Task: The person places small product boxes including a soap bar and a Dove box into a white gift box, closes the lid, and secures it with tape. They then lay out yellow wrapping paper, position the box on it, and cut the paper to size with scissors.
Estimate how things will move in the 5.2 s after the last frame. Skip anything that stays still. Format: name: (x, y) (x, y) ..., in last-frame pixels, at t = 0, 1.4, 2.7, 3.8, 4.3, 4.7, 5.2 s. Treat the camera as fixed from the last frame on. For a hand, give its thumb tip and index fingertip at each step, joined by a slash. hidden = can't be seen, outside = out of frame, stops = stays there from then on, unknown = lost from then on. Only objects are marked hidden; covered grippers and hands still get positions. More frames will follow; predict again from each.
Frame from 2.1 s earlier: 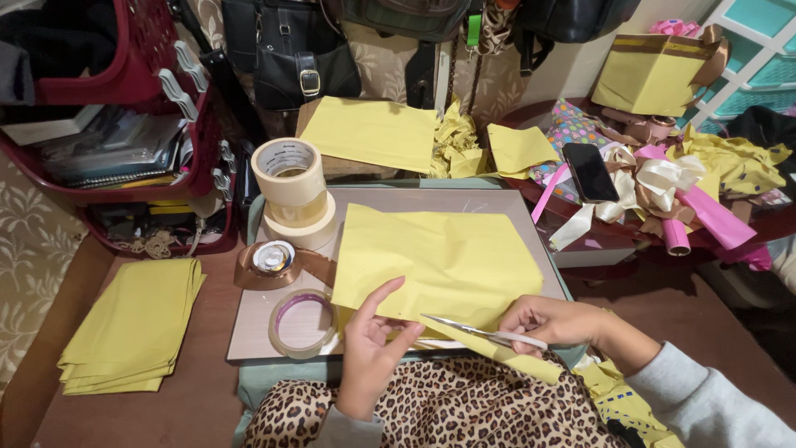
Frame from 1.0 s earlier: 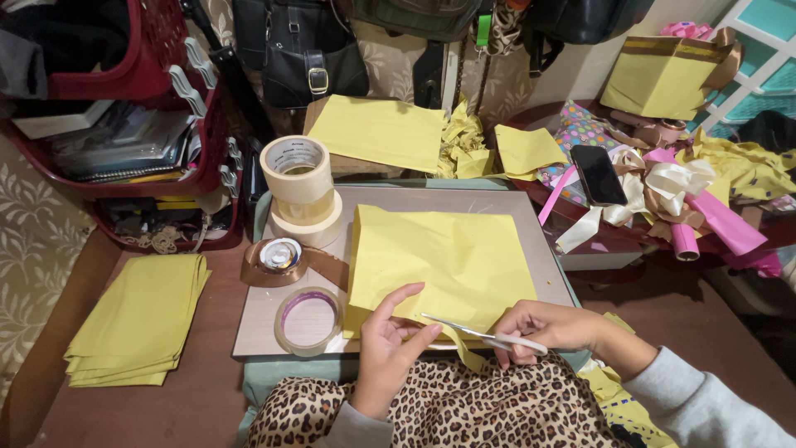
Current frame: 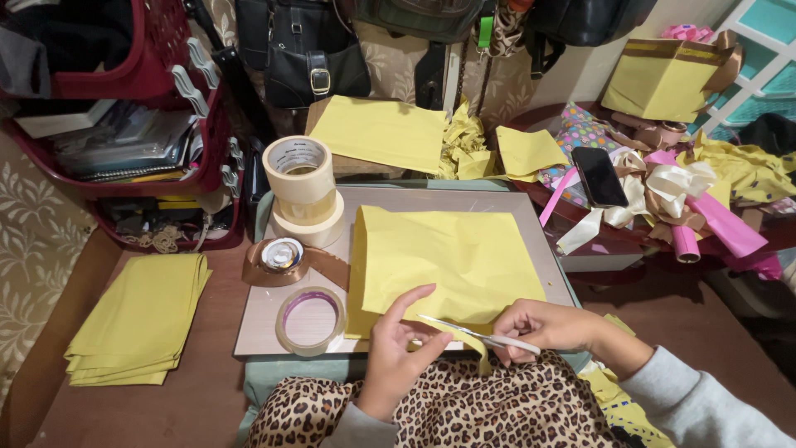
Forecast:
scissors with pale handles: (483, 337) (473, 334) (462, 327) (509, 350) (647, 387) (702, 411) (591, 286)
yellow wrapping paper sheet: (445, 265) (445, 265) (441, 262) (458, 260) (461, 256) (457, 212) (448, 199)
narrow yellow paper strip: (473, 345) (471, 346) (462, 356) (459, 371) (570, 362) hidden hidden
left hand: (447, 336)/(431, 286) (430, 327)/(418, 284) (430, 332)/(419, 283) (429, 340)/(418, 288) (407, 319)/(399, 286) (414, 229)/(382, 154) (424, 185)/(402, 127)
right hand: (504, 358)/(509, 365) (492, 350)/(502, 358) (482, 337)/(485, 348) (522, 393)/(527, 369) (627, 390)/(610, 378) (694, 423)/(707, 416) (596, 312)/(609, 316)

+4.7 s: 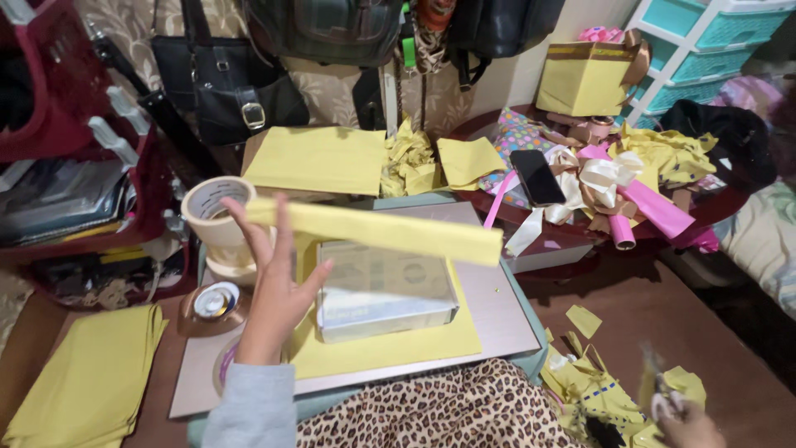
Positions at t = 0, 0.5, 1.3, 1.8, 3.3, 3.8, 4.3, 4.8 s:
scissors with pale handles: (657, 388) (530, 285) (466, 271) (475, 279) stops
white printed gift box: (386, 289) (386, 289) (386, 289) (380, 283) (380, 283) (379, 283) (370, 277) (370, 277)
clear tape roll with purple core: (231, 366) (231, 366) (231, 366) (231, 366) (231, 366) (236, 365) (323, 300) (344, 295)
left hand: (330, 261)/(281, 193) (344, 213)/(308, 160) (327, 346)/(301, 310) (330, 354)/(302, 309) (320, 357)/(306, 318) (281, 371)/(262, 361) (348, 333)/(334, 323) (379, 328)/(364, 317)
right hand: (652, 401)/(664, 392) (540, 310)/(554, 310) (470, 283)/(484, 279) (423, 289)/(443, 257) (432, 294)/(437, 263) (431, 297)/(437, 264) (401, 283)/(397, 258) (377, 278)/(375, 274)

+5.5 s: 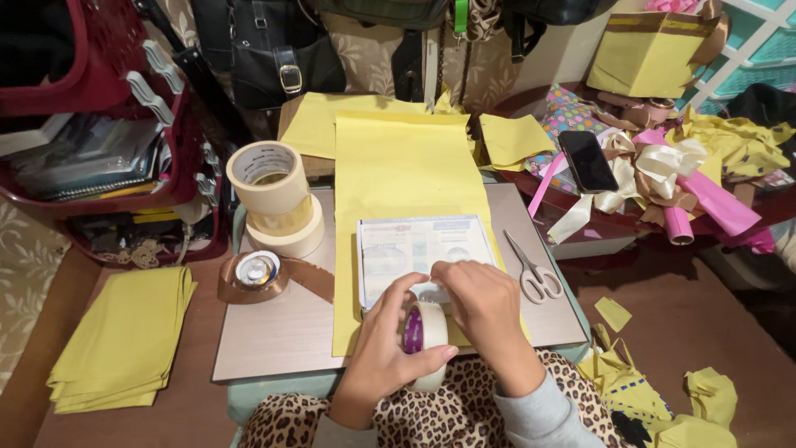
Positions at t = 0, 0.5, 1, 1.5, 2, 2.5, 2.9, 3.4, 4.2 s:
scissors with pale handles: (531, 269) (531, 269) (529, 268) (527, 264) (509, 262) (474, 286) (467, 288) (465, 286) (547, 260)
clear tape roll with purple core: (424, 343) (429, 352) (411, 346) (407, 340) (391, 301) (396, 312) (401, 314) (401, 315) (308, 311)
left hand: (450, 355)/(421, 277) (452, 359)/(434, 281) (430, 342)/(403, 270) (428, 334)/(402, 263) (410, 298)/(399, 231) (418, 313)/(420, 249) (424, 317)/(426, 254) (423, 320)/(426, 255) (341, 329)/(305, 249)
right hand: (440, 282)/(434, 272) (444, 280)/(444, 262) (536, 276)/(550, 271) (533, 288)/(551, 281) (508, 265)/(515, 254) (492, 308)/(492, 292) (488, 309)/(487, 293) (485, 302)/(487, 293) (539, 271)/(564, 260)

